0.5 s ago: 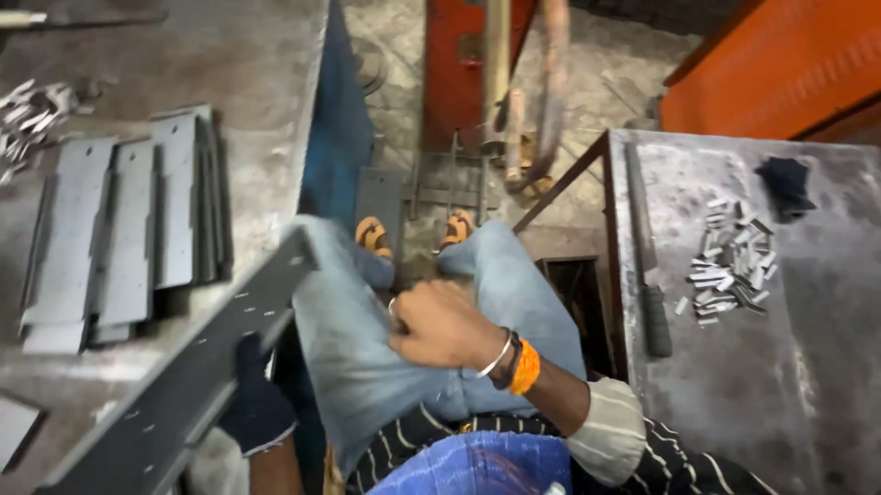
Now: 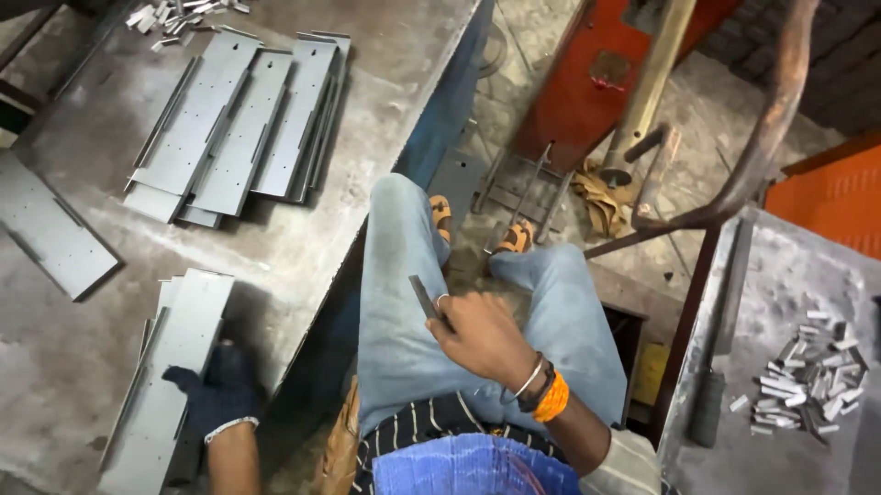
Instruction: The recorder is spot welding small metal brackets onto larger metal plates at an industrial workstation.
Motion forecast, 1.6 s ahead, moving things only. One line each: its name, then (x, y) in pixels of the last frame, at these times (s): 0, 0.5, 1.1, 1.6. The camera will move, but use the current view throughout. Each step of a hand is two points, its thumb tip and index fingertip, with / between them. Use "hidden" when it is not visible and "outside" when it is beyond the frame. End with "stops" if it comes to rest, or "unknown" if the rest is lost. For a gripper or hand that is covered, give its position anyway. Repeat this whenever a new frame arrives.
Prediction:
grey flanged metal plate: (168, 382) (187, 328) stops
grey flanged metal plate: (296, 118) (296, 118) (319, 128) (369, 132)
small flat metal strip: (424, 298) (454, 301) (473, 284) (481, 269)
left hand: (191, 364)/(217, 348) (315, 219)/(315, 216) (343, 153)/(336, 150) (361, 156)/(356, 155)
right hand: (430, 326)/(449, 327) (450, 318)/(470, 322) (471, 307)/(490, 315) (476, 293)/(493, 302)

